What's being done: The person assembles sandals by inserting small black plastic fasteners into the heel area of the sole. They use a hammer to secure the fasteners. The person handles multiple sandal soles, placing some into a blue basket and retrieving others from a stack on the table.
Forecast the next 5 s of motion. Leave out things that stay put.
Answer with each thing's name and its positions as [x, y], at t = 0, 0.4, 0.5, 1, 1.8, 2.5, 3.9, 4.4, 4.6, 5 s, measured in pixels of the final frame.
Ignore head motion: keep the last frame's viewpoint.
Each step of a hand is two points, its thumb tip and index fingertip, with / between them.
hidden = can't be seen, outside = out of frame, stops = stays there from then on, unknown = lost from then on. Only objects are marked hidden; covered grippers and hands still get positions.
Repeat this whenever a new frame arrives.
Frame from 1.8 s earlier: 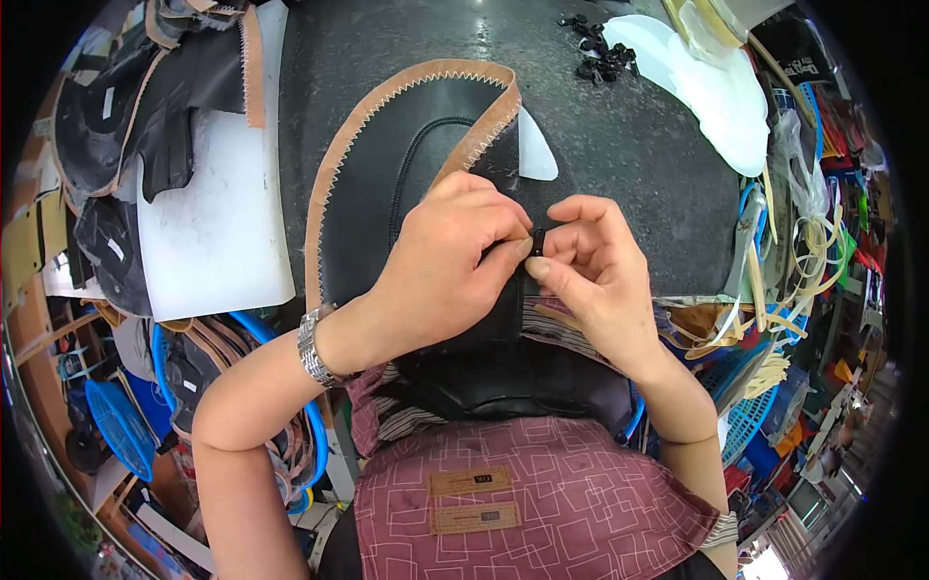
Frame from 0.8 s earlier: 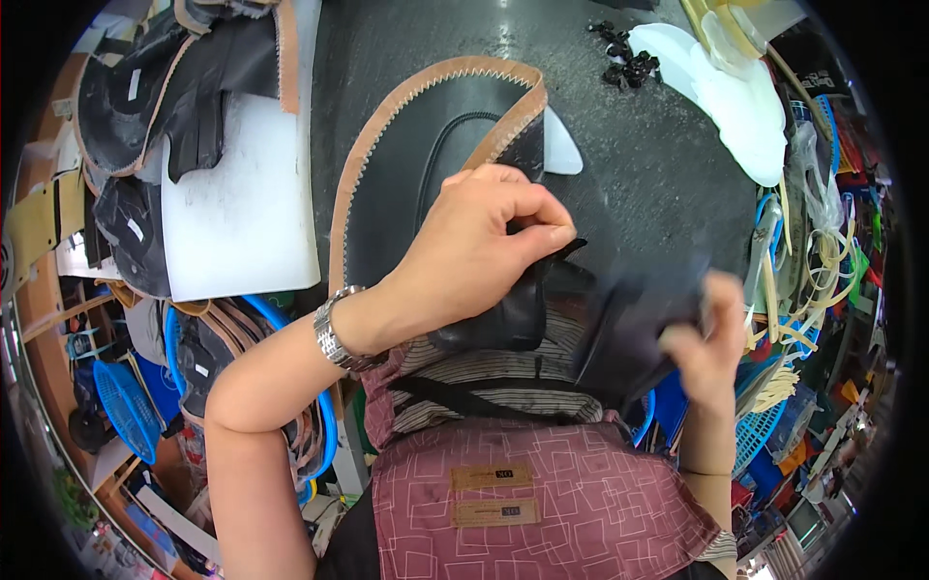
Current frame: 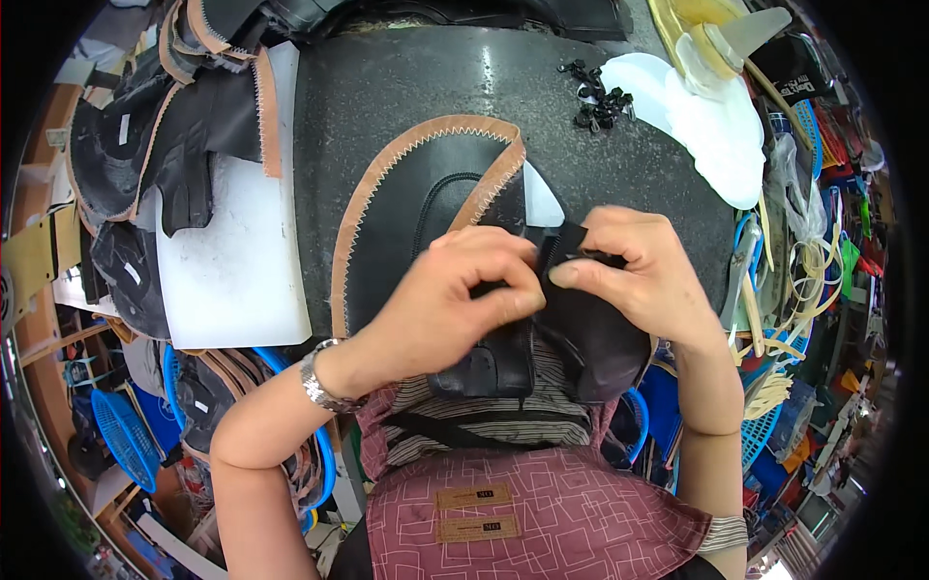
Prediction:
black leather shoe upper with tan trim: [431, 232] [434, 229] [435, 230] [435, 227] [429, 227] [417, 226] [415, 230] stops
black leather heel piece with tan trim: [595, 322] [592, 358] [592, 360] [594, 361] [580, 359] [570, 357] [564, 345] [565, 354] stops
left hand: [528, 299]/[526, 299] [521, 268]/[524, 266] [522, 269]/[525, 267] [527, 279]/[522, 277] [520, 284]/[513, 280] [517, 277]/[507, 270] [511, 287]/[503, 283] [510, 282]/[499, 280] [511, 280]/[501, 277] [511, 280]/[506, 273]
right hand: [562, 284]/[574, 260] [556, 346]/[569, 320] [554, 348]/[567, 323] [552, 346]/[563, 319] [542, 322]/[556, 303] [541, 312]/[533, 298] [534, 336]/[528, 325] [533, 321]/[530, 309] [532, 311]/[527, 300] [533, 313]/[525, 300]

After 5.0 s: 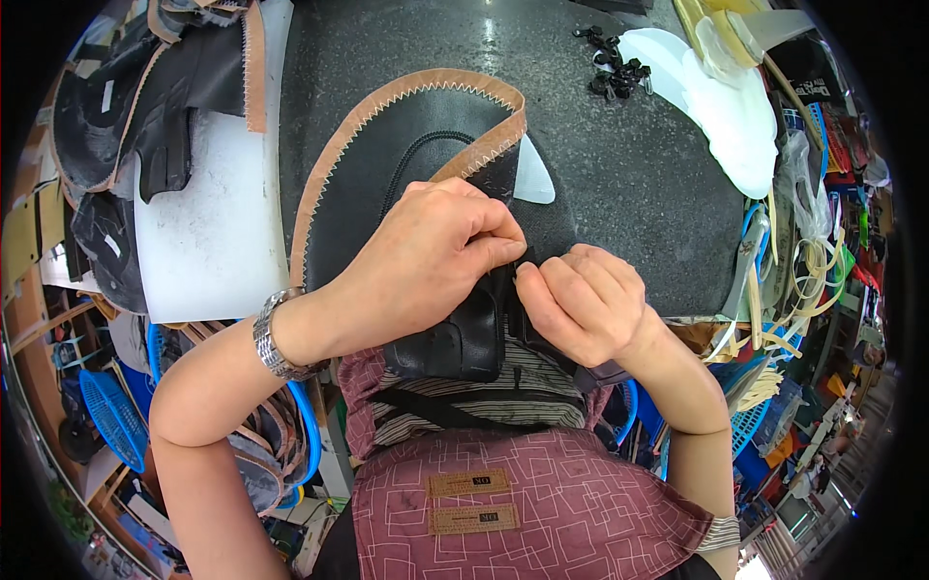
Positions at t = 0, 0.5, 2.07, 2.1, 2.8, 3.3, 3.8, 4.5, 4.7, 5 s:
black leather shoe upper with tan trim: [404, 193] [404, 192] [453, 192] [454, 195] outside outside stops
black leather heel piece with tan trim: [569, 333] [571, 334] [582, 308] [580, 311] outside outside stops
black leather shoe upper with tan trim: [193, 84] [193, 84] [193, 84] [193, 84] [164, 99] [361, 172] [488, 205] [444, 233] [436, 235] [435, 231]
left hand: [514, 249]/[508, 241] [511, 245]/[505, 241] [367, 92]/[338, 53] [355, 110]/[332, 78] [281, 86]/[252, 73] [487, 229]/[498, 227] [475, 254]/[475, 266] [485, 314]/[545, 271] [484, 327]/[523, 263] [489, 331]/[519, 284]
right hand: [535, 287]/[529, 272] [534, 287]/[528, 269] [612, 312]/[651, 289] [611, 312]/[647, 293] unknown

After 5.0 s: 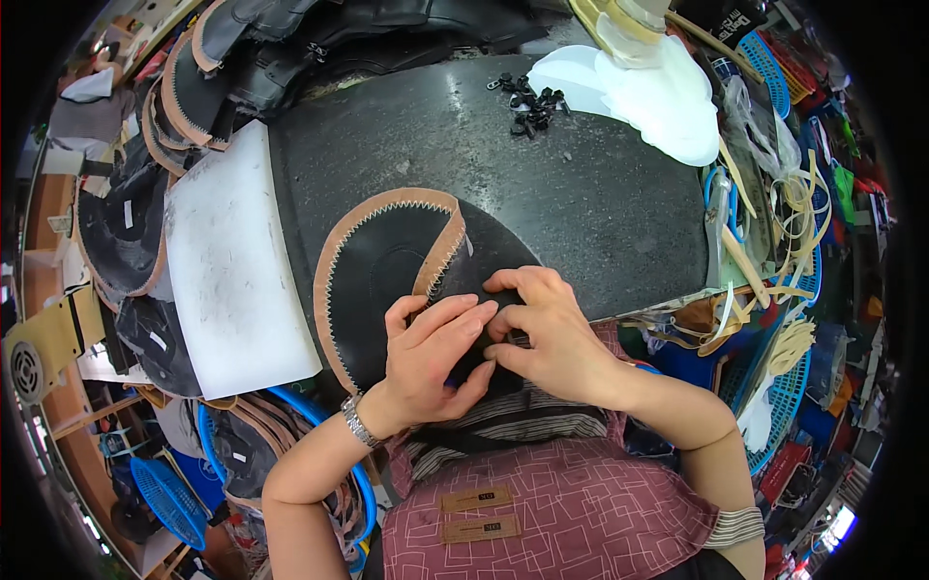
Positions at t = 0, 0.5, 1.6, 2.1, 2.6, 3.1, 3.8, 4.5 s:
black leather shoe upper with tan trim: [411, 290] [416, 268] [417, 281] [418, 288] [407, 297] stops
small black zipper slider: hidden hidden hidden [560, 125] [527, 296] [516, 280] [514, 310] [510, 306]
left hand: [482, 361]/[489, 315] [519, 347]/[519, 338] [508, 331]/[510, 304] [496, 339]/[502, 313] [485, 337]/[487, 314] [504, 333]/[504, 226] [509, 328]/[504, 226] [502, 317]/[508, 220]
right hand: [494, 347]/[504, 337] [497, 339]/[492, 323] [570, 152]/[569, 133] [559, 140]/[568, 129] [526, 312]/[525, 294] [514, 292]/[514, 273] [518, 319]/[522, 305] [511, 313]/[518, 297]

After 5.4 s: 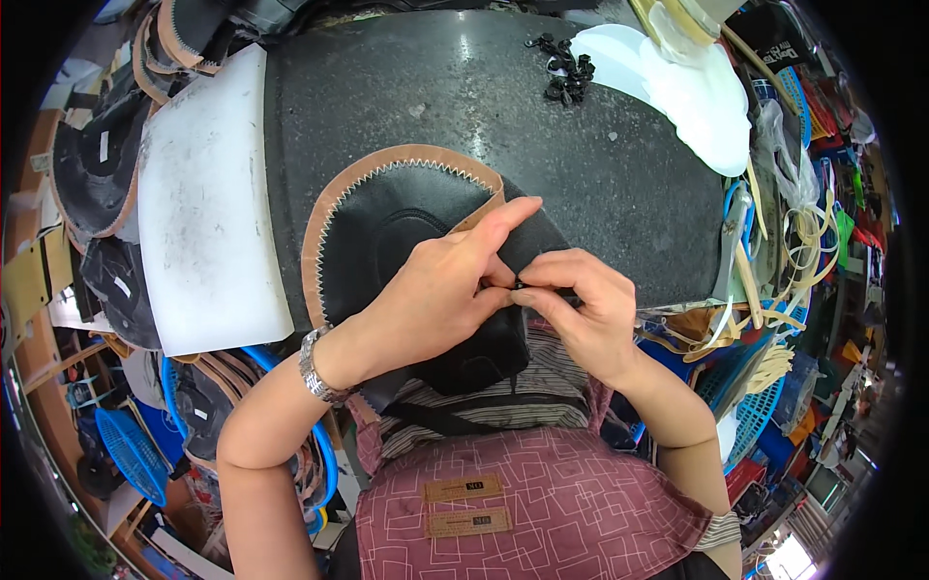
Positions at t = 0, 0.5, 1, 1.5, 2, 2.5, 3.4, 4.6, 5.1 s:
black leather shoe upper with tan trim: [411, 257] [410, 256] [409, 257] [409, 257] [408, 257] [406, 259] [422, 251] [444, 224] [398, 244]
black leather heel piece with tan trim: hidden hidden hidden hidden hidden hidden hidden [634, 413] [651, 283]
small black zipper slider: [518, 284] [521, 286] [530, 283] [534, 288] [540, 274] [541, 273] hidden hidden hidden
left hand: [507, 292]/[534, 196] [506, 291]/[540, 203] [506, 294]/[529, 209] [507, 292]/[526, 220] [510, 292]/[530, 229] [515, 288]/[530, 224] [516, 283]/[516, 278] [451, 224]/[444, 234] [468, 265]/[466, 269]
right hand: [519, 296]/[530, 279] [527, 297]/[532, 278] [534, 295]/[538, 270] [538, 286]/[546, 230] [546, 271]/[554, 216] [546, 279]/[550, 201] [524, 308]/[548, 245] [623, 422]/[632, 411] [667, 251]/[661, 229]

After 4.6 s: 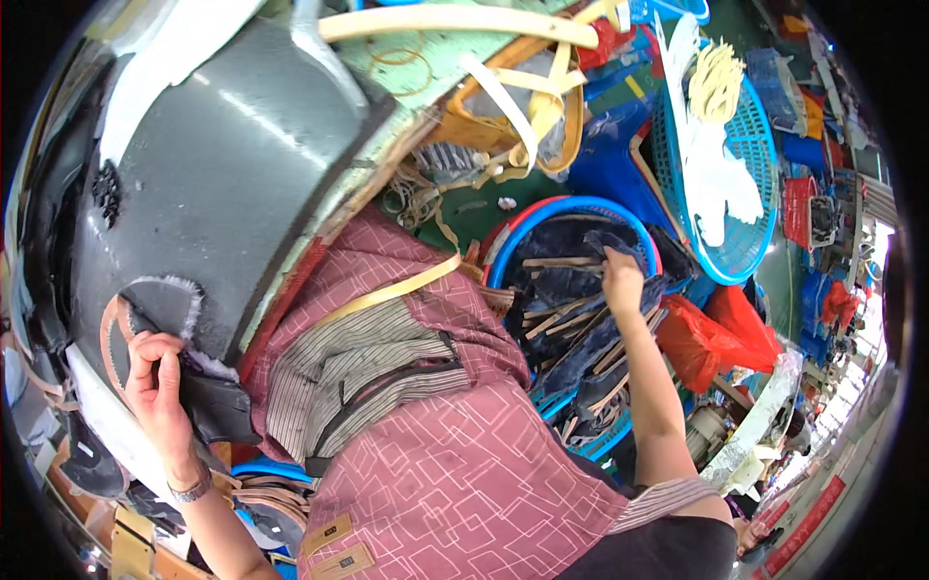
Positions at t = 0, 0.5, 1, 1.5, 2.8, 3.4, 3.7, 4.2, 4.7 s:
black leather shoe upper with tan trim: [167, 355] [161, 394] [167, 391] [173, 389] [168, 387] [158, 394] [157, 395] [162, 390] [170, 387]
black leather heel piece with tan trim: [610, 249] [215, 271] [173, 311] [332, 97] [200, 339] [223, 372] [230, 371] stops
left hand: [171, 350]/[175, 357] [183, 372]/[188, 373] [191, 370]/[197, 366] [190, 351]/[197, 352] [200, 364]/[203, 356] [163, 346]/[174, 345] [162, 347]/[172, 345] [176, 344]/[182, 344] [189, 345]/[191, 336]
right hand: [606, 267]/[605, 248] [184, 239]/[187, 213] [98, 257]/[104, 241] outside [189, 343]/[167, 310] [210, 398]/[223, 369] [210, 391]/[224, 361] [208, 362]/[212, 338] [211, 357]/[209, 335]

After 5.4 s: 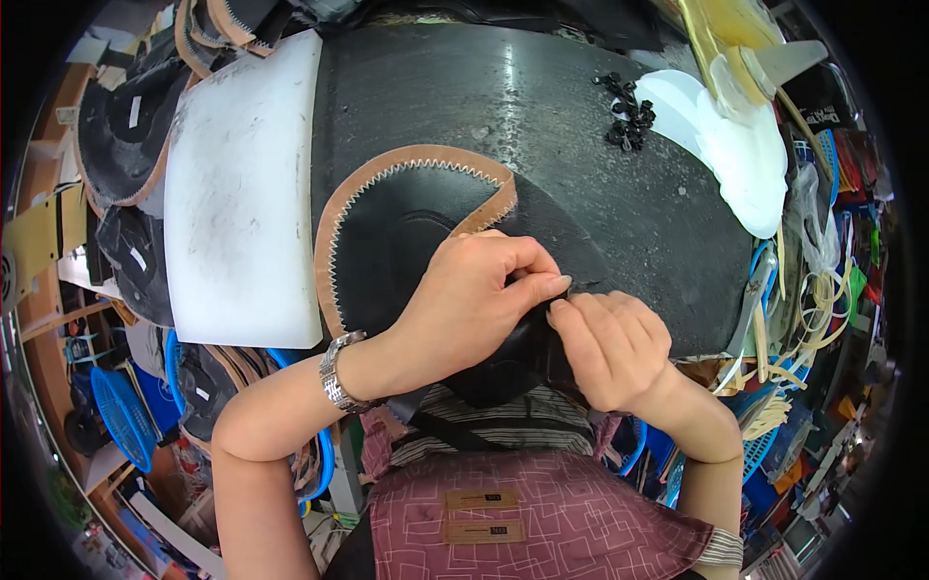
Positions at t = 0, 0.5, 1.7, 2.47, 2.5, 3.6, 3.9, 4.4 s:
black leather heel piece with tan trim: [588, 355] [583, 363] [581, 371] [582, 376] stops
left hand: [554, 285]/[544, 280] [560, 289]/[548, 282] [551, 299]/[536, 295] [550, 304]/[532, 301] stops
right hand: [567, 321]/[565, 305] [570, 324]/[564, 311] [566, 326]/[559, 316] [559, 333]/[558, 329] [560, 333]/[560, 328] [562, 334]/[554, 326] [551, 344]/[549, 343] [553, 340]/[552, 337]

